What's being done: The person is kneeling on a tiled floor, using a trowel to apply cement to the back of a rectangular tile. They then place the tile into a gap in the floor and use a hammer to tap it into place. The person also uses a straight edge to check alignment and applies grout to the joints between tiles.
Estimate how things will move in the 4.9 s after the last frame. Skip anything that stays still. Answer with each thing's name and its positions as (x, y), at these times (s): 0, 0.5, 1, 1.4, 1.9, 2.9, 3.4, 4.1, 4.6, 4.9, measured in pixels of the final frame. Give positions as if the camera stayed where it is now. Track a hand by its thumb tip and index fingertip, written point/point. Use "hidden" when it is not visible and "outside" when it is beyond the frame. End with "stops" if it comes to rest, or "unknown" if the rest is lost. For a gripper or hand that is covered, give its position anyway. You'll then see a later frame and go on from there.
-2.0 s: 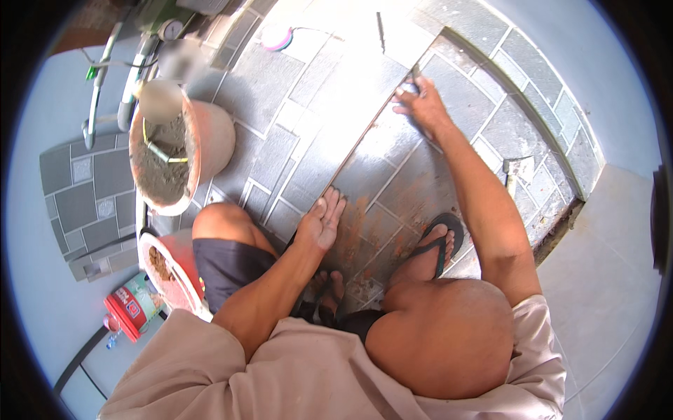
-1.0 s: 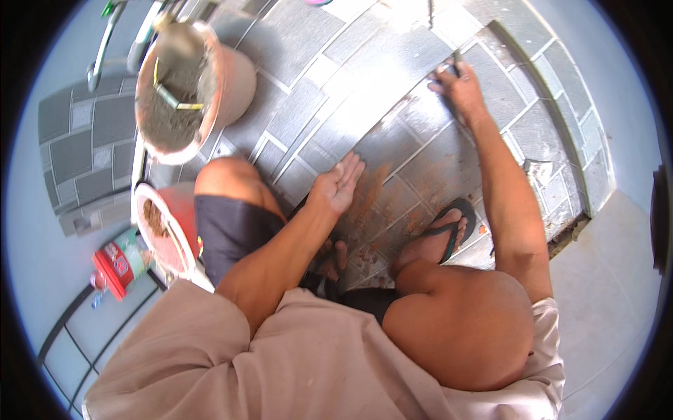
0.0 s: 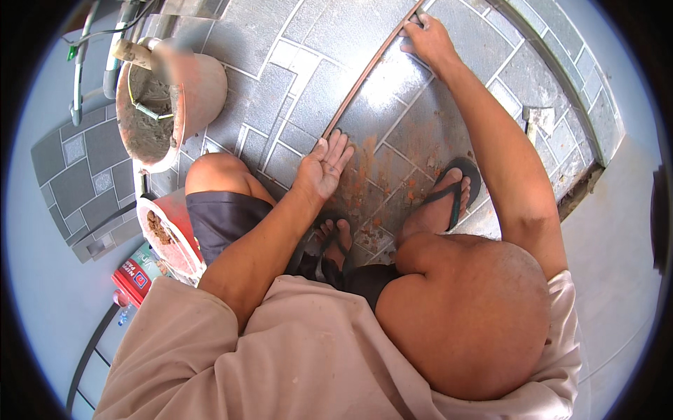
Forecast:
long narrow tile with terracotta back: (366, 71) (375, 84) (416, 114) (437, 116) (442, 124) stops
hatchet-style hammer with wooden handle: (533, 132) (533, 132) (533, 132) (530, 145) (533, 224) (402, 156) (395, 156) (375, 159) (372, 157) (367, 160)
left hand: (323, 142)/(332, 135) (338, 140)/(340, 133) (354, 172)/(358, 173) (380, 171)/(380, 178) (303, 40)/(297, 23) (307, 40)/(301, 22) stops
right hand: (407, 25)/(419, 20) (417, 24)/(419, 23) (449, 87)/(450, 89) (516, 157)/(533, 157) (541, 155)/(536, 152) (363, 159)/(368, 165) (353, 159)/(360, 165) (345, 164)/(351, 171) (342, 165)/(350, 170) (340, 171)/(348, 175)

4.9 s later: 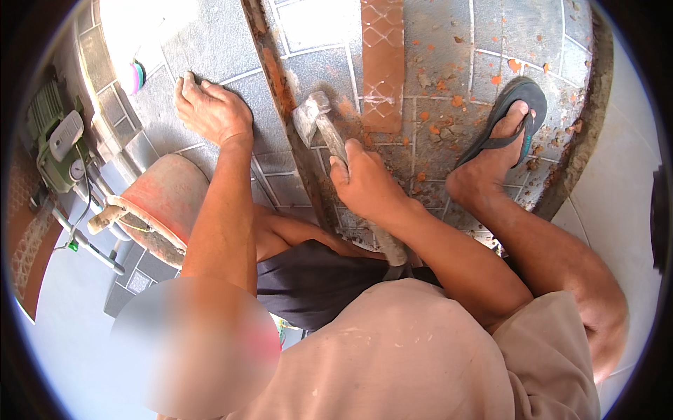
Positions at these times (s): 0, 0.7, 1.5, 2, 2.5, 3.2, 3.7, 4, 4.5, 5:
hatchet-style hammer with wooden handle: (335, 145) (346, 110) (343, 115) (338, 101) (341, 91) (345, 94) (340, 101) (346, 121) (375, 80) outside
right hand: (335, 162)/(350, 158) (339, 132)/(352, 133) (338, 137)/(349, 141) (327, 126)/(342, 127) (327, 112)/(341, 117) (338, 112)/(355, 116) (338, 119)/(356, 116) (342, 138)/(359, 139) (373, 108)/(390, 100) outside

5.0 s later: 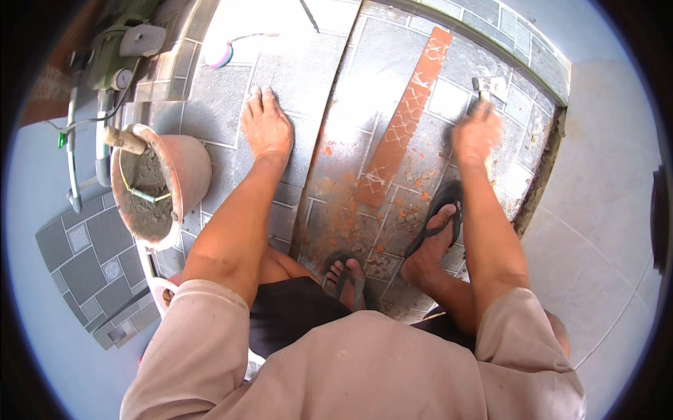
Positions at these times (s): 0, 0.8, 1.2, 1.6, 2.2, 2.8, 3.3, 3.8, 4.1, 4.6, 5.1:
long narrow tile with terracotta back: (408, 113) (412, 119) (213, 78) (129, 249) (176, 245) (182, 250) (182, 242) (177, 249) (178, 251) (175, 246) (172, 245)
hatchet-style hammer with wooden handle: (483, 103) (483, 132) (483, 132) (483, 132) hidden hidden hidden hidden hidden hidden hidden
cement trowel with wooden handle: (138, 148) (138, 148) (138, 148) (138, 148) (144, 169) (135, 223) (135, 223) (138, 197) (154, 210) (140, 224) (142, 214)
pink cement bucket with yellow handle: (156, 186) (156, 186) (156, 186) (156, 186) (156, 186) (151, 206) (152, 183) (163, 174) stops
left hand: (277, 104)/(267, 88) (305, 131)/(302, 137) (311, 154)/(258, 127) (117, 231)/(128, 229) (176, 227)/(179, 233) (185, 225)/(184, 224) (179, 217)/(182, 213) (182, 225)/(178, 224) stops
right hand: (467, 115)/(479, 100) (393, 135)/(417, 128) (322, 175)/(324, 140) (117, 150)/(101, 144) (146, 153)/(152, 143) (116, 217)/(123, 214) (114, 210)/(122, 202) (150, 156)/(151, 144) (170, 169)/(174, 159) (156, 174)/(162, 160) (159, 174)/(164, 159)

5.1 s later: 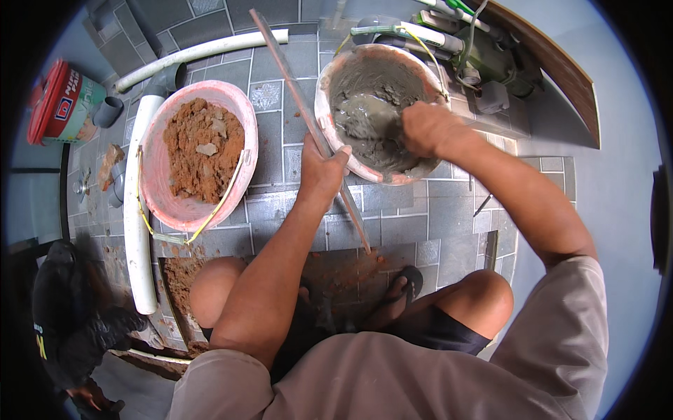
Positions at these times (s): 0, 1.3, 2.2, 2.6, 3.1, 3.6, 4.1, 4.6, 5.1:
long narrow tile with terracotta back: (316, 132) (312, 133) (316, 132) (362, 154) (358, 169) (356, 176) (355, 174) (336, 159) (317, 154)
cement trowel with wooden handle: (397, 128) (391, 133) (448, 103) (509, 73) (475, 80) (481, 84) (439, 83) (466, 112) (384, 134)
left hand: (346, 147)/(329, 127) (344, 146)/(331, 132) (314, 145)/(314, 144) (359, 178)/(355, 171) (356, 184)/(353, 176) (354, 181)/(355, 174) (355, 173)/(356, 169) (335, 153)/(334, 145) (308, 143)/(314, 144)
right hand: (409, 132)/(415, 134) (400, 139)/(414, 141) (458, 143)/(445, 151) (480, 116)/(484, 103) (470, 122)/(476, 100) (488, 125)/(489, 100) (435, 129)/(441, 112) (468, 140)/(474, 124) (394, 138)/(394, 134)

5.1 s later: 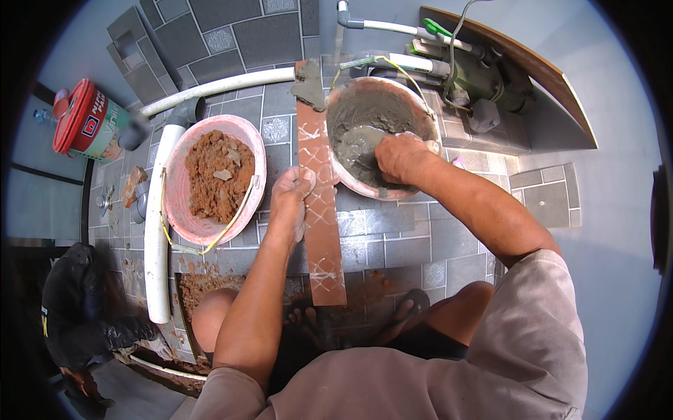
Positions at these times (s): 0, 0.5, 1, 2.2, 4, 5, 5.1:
long narrow tile with terracotta back: (319, 181) (319, 184) (327, 201) (335, 188) (360, 192) (328, 181) (330, 182)
cement trowel with wooden handle: (376, 160) (394, 155) (394, 123) (388, 168) (401, 163) (384, 132) (380, 137)
left hand: (311, 171)/(316, 172) (313, 167)/(319, 169) (324, 167)/(335, 168) (326, 177)/(333, 174) (335, 144)/(343, 139) (303, 156)/(321, 150) (305, 158)/(323, 153)
right hand: (389, 164)/(391, 161) (421, 158)/(424, 172) (403, 156)/(407, 142) (400, 172)/(402, 171) (402, 205)/(406, 191) (403, 143)/(403, 145) (395, 144)/(395, 147)

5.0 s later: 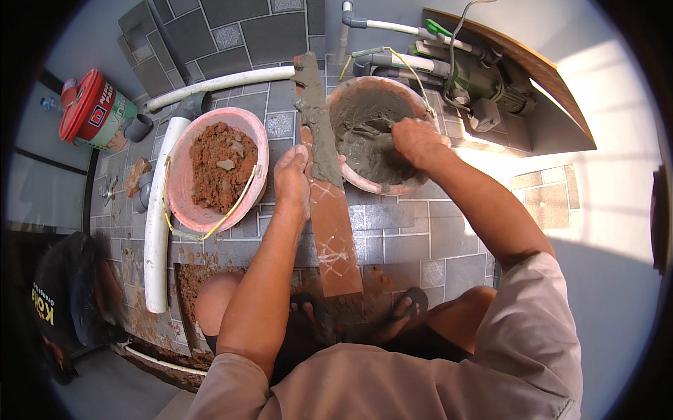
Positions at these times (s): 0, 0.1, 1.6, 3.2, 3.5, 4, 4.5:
long narrow tile with terracotta back: (326, 173) (329, 174) (321, 164) (317, 122) (304, 147) (327, 166) (323, 158)
cement trowel with wooden handle: (383, 128) (379, 133) (407, 143) (433, 159) (381, 141) (377, 159) (402, 142)
left hand: (302, 148)/(320, 143) (304, 150)/(323, 146) (279, 122)/(291, 114) (266, 79)/(279, 74) (267, 109)/(281, 102) (300, 136)/(314, 132) (291, 122)/(304, 118)
right hand: (401, 140)/(402, 141) (394, 141)/(394, 143) (431, 188)/(434, 172) (450, 183)/(455, 167) (402, 149)/(404, 149) (397, 167)/(397, 166) (431, 165)/(434, 165)

